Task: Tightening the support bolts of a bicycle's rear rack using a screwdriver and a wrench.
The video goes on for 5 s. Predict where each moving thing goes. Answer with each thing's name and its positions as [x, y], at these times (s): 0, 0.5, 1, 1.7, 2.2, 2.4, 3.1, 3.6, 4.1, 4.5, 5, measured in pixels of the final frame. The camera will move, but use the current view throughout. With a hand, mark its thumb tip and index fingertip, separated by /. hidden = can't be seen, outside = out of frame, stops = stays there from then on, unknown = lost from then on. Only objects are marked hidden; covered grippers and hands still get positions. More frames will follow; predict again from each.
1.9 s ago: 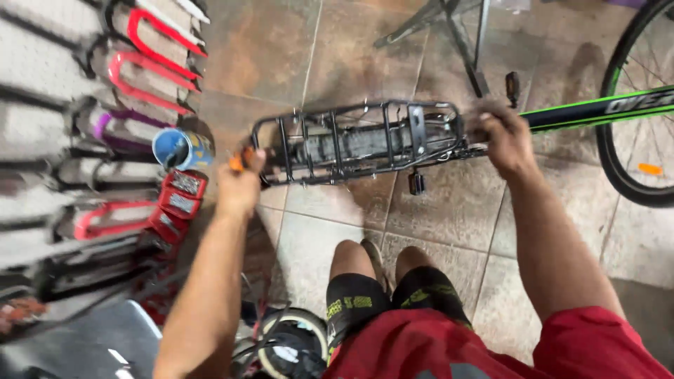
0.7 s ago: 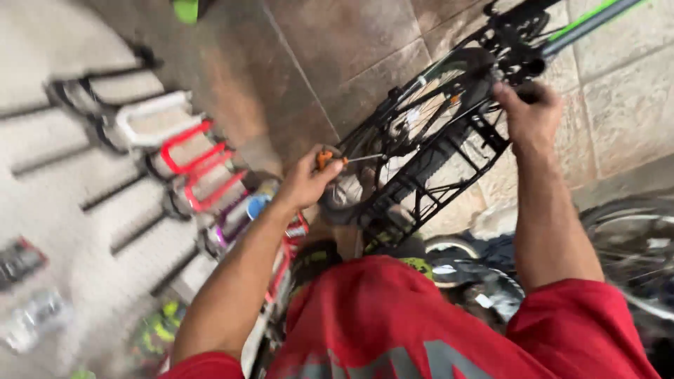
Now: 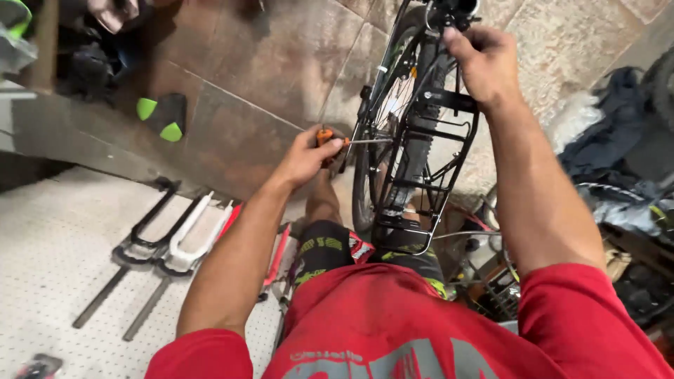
orange T-handle wrench: [337, 140] [344, 135] [350, 134] [346, 134] [345, 134] [345, 135] [346, 138] [347, 131] [345, 137] [347, 134] [343, 139]
left hand: [340, 141]/[340, 137] [351, 128]/[351, 139] [343, 119]/[336, 114] [323, 138]/[342, 120] [338, 122]/[326, 117] [336, 145]/[336, 131] [331, 152]/[334, 126] [342, 105]/[341, 125] [342, 131]/[341, 133] [343, 140]/[342, 119] [343, 123]/[335, 156]
right hand: [446, 31]/[450, 52] [455, 40]/[469, 64] [455, 50]/[467, 71] [453, 49]/[455, 61] [402, 154]/[402, 154] [407, 154]/[403, 151] [391, 164]/[405, 164] [456, 42]/[447, 62] [447, 47]/[475, 75] [447, 47]/[471, 76] [412, 152]/[406, 149]

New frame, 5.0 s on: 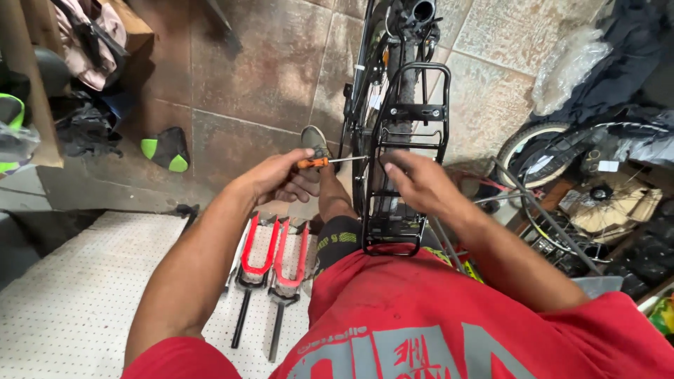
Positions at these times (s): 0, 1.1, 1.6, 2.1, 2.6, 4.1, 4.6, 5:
orange T-handle wrench: [320, 162] [316, 156] [325, 184] [320, 187] [322, 185] [316, 179] [320, 175] [317, 169]
black metal rear rack: [405, 163] [417, 163] [415, 162] [416, 164] [417, 162] [410, 165] [407, 156] [398, 147]
left hand: [315, 149]/[317, 177] [314, 169]/[309, 150] [323, 191]/[316, 183] [319, 191]/[312, 188] [318, 185]/[314, 180] [319, 189]/[314, 178] [313, 173]/[318, 175] [323, 169]/[304, 175]
right hand: [387, 164]/[382, 159] [385, 154]/[387, 165] [453, 180]/[454, 175] [434, 201]/[436, 193] [433, 201]/[427, 203] [430, 195]/[434, 191] [429, 189]/[436, 177] [421, 183]/[426, 171]

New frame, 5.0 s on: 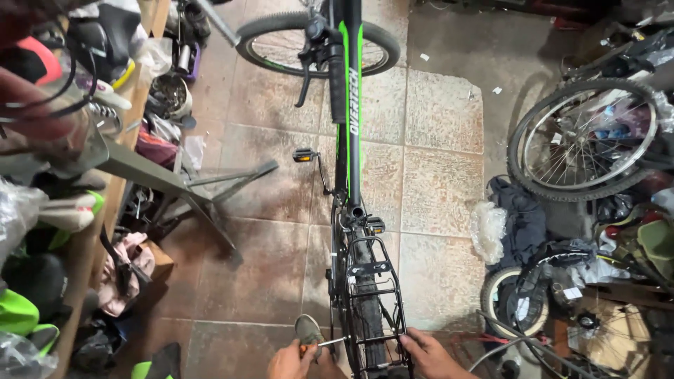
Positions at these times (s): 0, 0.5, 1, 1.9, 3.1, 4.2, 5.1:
orange T-handle wrench: [312, 346] [316, 367] [320, 348] [322, 343] [311, 348] [316, 349] [332, 342]
black metal rear rack: [376, 311] [376, 329] [367, 316] [394, 311] [394, 313] [394, 313] [418, 311]
left hand: [317, 344]/[301, 356] [315, 374]/[308, 367] [320, 348]/[316, 341] [313, 342]/[307, 338] [300, 339]/[312, 337] [319, 358]/[321, 357] [337, 350]/[338, 342]
right hand: [404, 337]/[407, 328] [409, 349]/[411, 342] [329, 331]/[326, 324] [351, 333]/[360, 324] [357, 330]/[362, 330] [354, 329]/[361, 327] [370, 330]/[375, 321]

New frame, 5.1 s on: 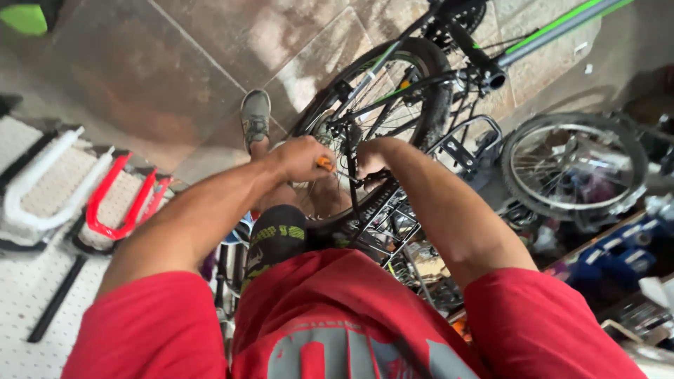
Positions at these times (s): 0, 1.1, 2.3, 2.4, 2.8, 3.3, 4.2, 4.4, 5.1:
orange T-handle wrench: [327, 165] [327, 160] [343, 161] [339, 162] [333, 157] [343, 200] [385, 201] [376, 200] [358, 191]
black metal rear rack: [416, 200] [401, 178] [424, 186] [425, 186] [427, 186] [402, 178] [421, 194] [414, 191] [391, 185]
black and green bicycle: [487, 74] [487, 74] [487, 74] [487, 74] [487, 74] [487, 74] [486, 83] [480, 82] [471, 72]
left hand: [330, 176]/[333, 169] [339, 154]/[318, 149] [354, 139]/[332, 145] [353, 147]/[331, 148] [352, 145]/[330, 142] [373, 170]/[358, 157] [418, 183]/[392, 170] [409, 180]/[385, 166] [390, 168]/[371, 153]
right hand: [358, 177]/[365, 173] [414, 196]/[429, 184] [436, 196]/[439, 187] [435, 195]/[438, 186] [442, 197]/[445, 191] [416, 191]/[424, 181] [456, 182]/[437, 182] [451, 181]/[431, 184] [385, 241]/[359, 238]

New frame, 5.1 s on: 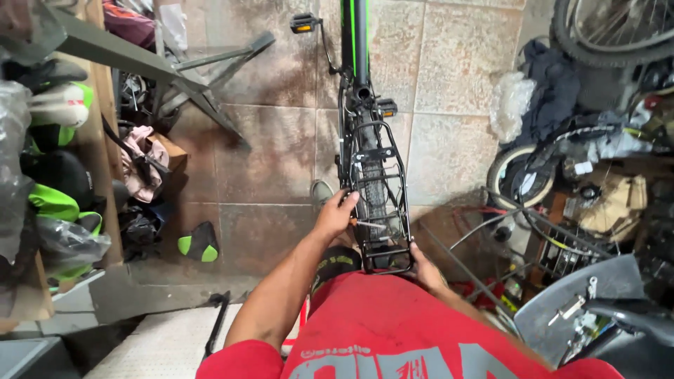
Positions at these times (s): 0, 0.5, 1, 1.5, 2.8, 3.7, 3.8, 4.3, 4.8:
orange T-handle wrench: [355, 221] [365, 208] [359, 174] [352, 136] hidden [350, 150] [359, 166] [360, 169] [365, 176]
black metal rear rack: [380, 198] [386, 183] [383, 185] [379, 191] [390, 184] [401, 181] [395, 179] stops
black and green bicycle: [362, 93] [369, 90] [371, 89] [364, 91] [360, 69] [370, 83] stops
left hand: [356, 193]/[350, 191] [365, 183]/[352, 182] [356, 147]/[343, 149] [366, 108]/[361, 108] [399, 64]/[396, 69] [371, 150]/[360, 127] [382, 161]/[360, 144] [369, 158]/[358, 161] [373, 157]/[355, 154]
right hand: [408, 239]/[405, 248] [416, 235]/[407, 241] [417, 240]/[408, 243] [403, 242]/[395, 252] [435, 234]/[424, 241] [407, 149]/[410, 148] [395, 154]/[398, 152] [392, 154]/[397, 155] [394, 150]/[400, 149]

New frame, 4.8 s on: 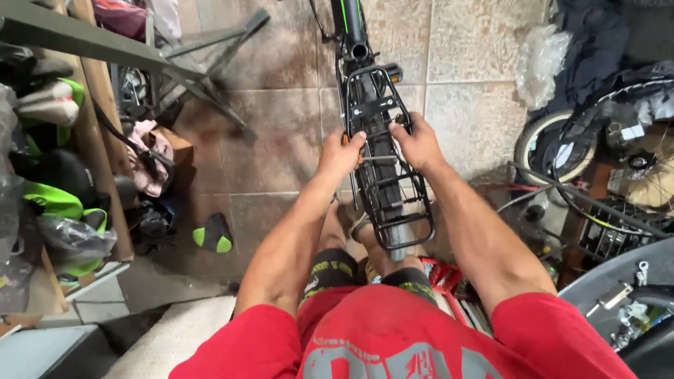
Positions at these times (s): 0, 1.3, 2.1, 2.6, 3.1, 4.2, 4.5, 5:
orange T-handle wrench: [357, 156] [407, 132] [422, 141] [419, 157] [412, 143] [419, 229] [441, 217] hidden
black metal rear rack: [385, 158] [384, 164] [387, 145] [385, 164] [380, 156] [393, 170] [405, 164] [397, 170]
black and green bicycle: [358, 52] [365, 44] [365, 35] [354, 38] [344, 42] [363, 35] [364, 34] [332, 54]
left hand: [363, 133]/[345, 131] [422, 102]/[421, 86] [445, 36]/[441, 71] outside/[443, 33] [392, 12]/[397, 47] [396, 69]/[395, 67] [406, 69]/[399, 73] [387, 82]/[378, 78]
right hand: [387, 124]/[396, 123] [429, 104]/[402, 105] [434, 125]/[417, 124] [429, 139]/[416, 135] [420, 129]/[407, 129] [435, 234]/[424, 234] [448, 214]/[436, 218] [417, 224]/[427, 219]

